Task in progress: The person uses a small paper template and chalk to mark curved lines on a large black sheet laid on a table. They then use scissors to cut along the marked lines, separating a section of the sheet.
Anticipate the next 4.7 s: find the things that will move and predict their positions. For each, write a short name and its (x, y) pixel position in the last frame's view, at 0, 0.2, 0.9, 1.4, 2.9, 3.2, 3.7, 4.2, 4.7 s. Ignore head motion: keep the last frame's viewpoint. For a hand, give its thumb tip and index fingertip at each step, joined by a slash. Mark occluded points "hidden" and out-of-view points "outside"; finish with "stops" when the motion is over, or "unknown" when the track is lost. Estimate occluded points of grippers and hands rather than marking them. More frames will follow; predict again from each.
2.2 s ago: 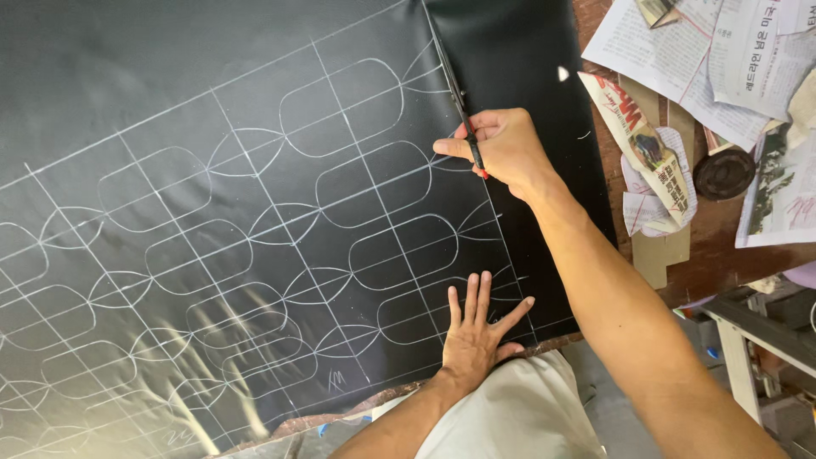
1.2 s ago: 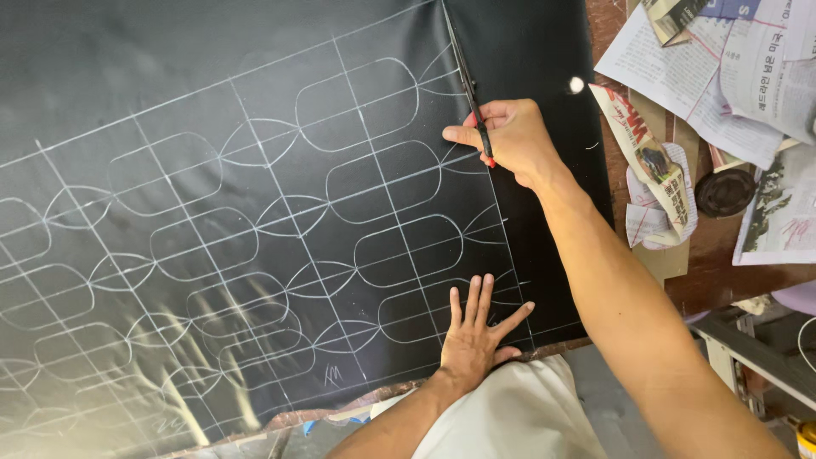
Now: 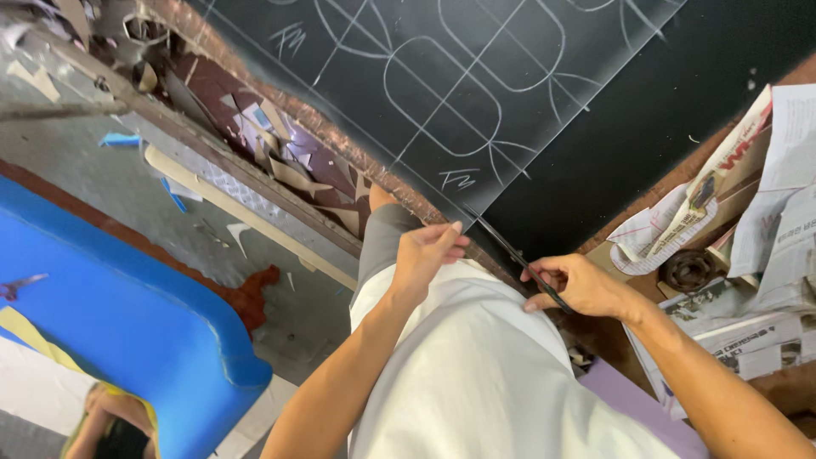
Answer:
black scissors with red-trimmed handles: (514, 254) (511, 257) (506, 254) (502, 249) (435, 206) (415, 190) (375, 159) (331, 125) (283, 85)
large black sheet with chalk pattern: (472, 77) (469, 84) (472, 93) (476, 85) (482, 67) (485, 57) (478, 50) (471, 25) (472, 6)
left hand: (456, 226)/(461, 231) (458, 226)/(463, 231) (457, 228)/(460, 233) (457, 228)/(459, 230) (455, 244)/(458, 239) (455, 243)/(456, 238) (456, 246)/(453, 244) stops
right hand: (526, 310)/(526, 287) (520, 310)/(522, 285) (513, 307)/(518, 283) (506, 300)/(513, 275) (432, 248)/(444, 230) (411, 231)/(425, 214) (375, 203)/(391, 189) (333, 175)/(348, 160) (280, 132)/(298, 118)

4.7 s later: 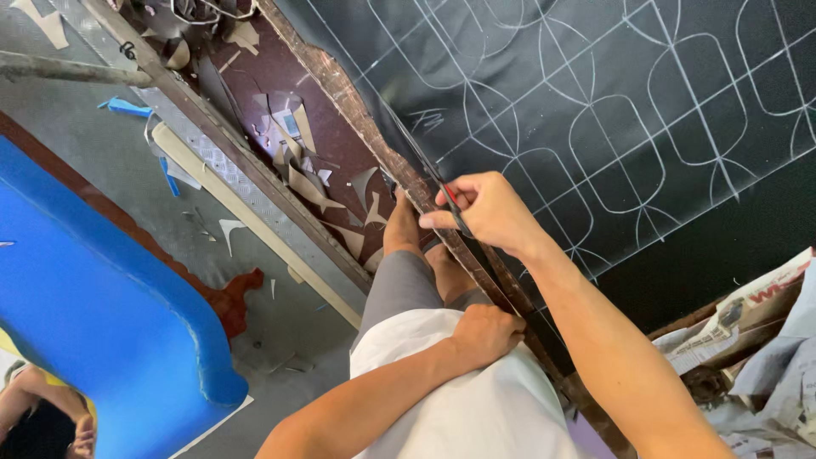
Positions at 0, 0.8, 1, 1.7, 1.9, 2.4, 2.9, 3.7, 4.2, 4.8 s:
black scissors with red-trimmed handles: (436, 177) (424, 153) (422, 150) (399, 129) (400, 131) (365, 89) (325, 36) outside outside outside
large black sheet with chalk pattern: (587, 128) (544, 26) (537, 15) outside (506, 3) outside outside outside outside outside
left hand: (519, 336)/(518, 333) (364, 114)/(357, 105) (368, 100)/(365, 105) (368, 101)/(370, 109) (368, 106)/(370, 115) (366, 111)/(366, 119) (361, 124)/(359, 120) (354, 117)/(353, 119) (353, 119)/(352, 120) (248, 24)/(259, 27)
right hand: (424, 220)/(439, 208) (414, 194)/(425, 184) (413, 196)/(425, 184) (387, 175)/(401, 163) (387, 177)/(404, 166) (354, 139)/(373, 131) (314, 89)/(336, 84) outside outside outside

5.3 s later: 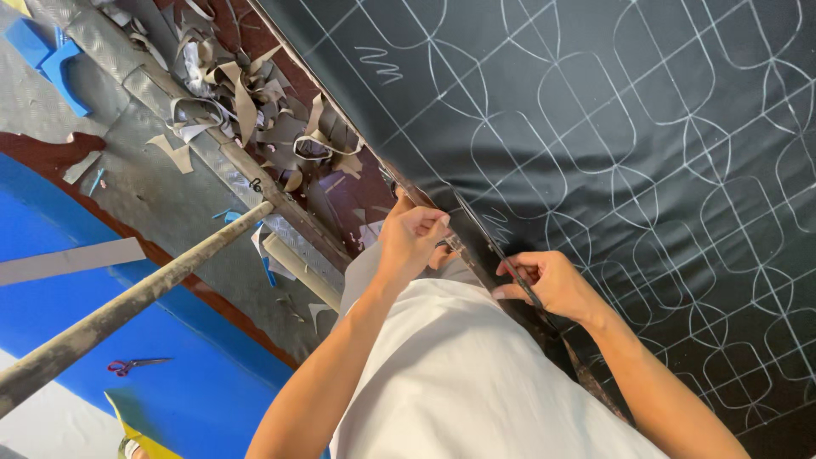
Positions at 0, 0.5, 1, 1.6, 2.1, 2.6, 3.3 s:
black scissors with red-trimmed handles: (497, 250) (482, 236) (455, 205) (423, 167) (385, 117) (351, 74) (314, 30)
large black sheet with chalk pattern: (606, 179) (589, 165) (581, 157) (567, 126) (560, 108) (549, 99) (538, 81)
left hand: (447, 218)/(445, 212) (442, 216)/(440, 220) (441, 216)/(437, 223) (434, 222)/(433, 219) (436, 220)/(430, 222) (432, 220)/(428, 220) (429, 221)/(426, 220)
right hand: (496, 297)/(500, 279) (476, 281)/(485, 262) (453, 252)/(463, 236) (417, 210)/(430, 200) (380, 162)/(395, 153) (345, 119)/(361, 115) (306, 72)/(322, 70)

